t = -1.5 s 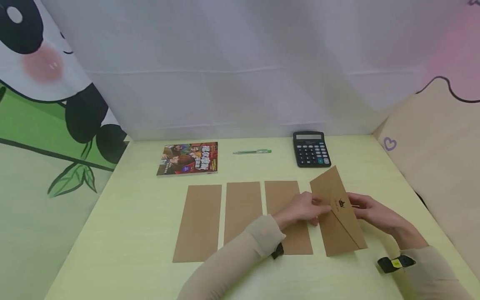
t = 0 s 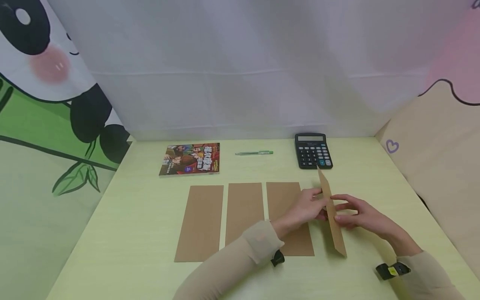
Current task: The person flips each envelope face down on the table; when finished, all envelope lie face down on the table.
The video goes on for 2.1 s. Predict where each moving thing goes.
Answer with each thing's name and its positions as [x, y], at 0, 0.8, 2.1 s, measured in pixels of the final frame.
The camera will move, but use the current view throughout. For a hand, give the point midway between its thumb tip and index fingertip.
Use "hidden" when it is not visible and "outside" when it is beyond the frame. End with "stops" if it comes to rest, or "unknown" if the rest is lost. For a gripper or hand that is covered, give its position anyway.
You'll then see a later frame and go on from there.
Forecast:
left hand: [321, 195] [307, 203] [309, 220]

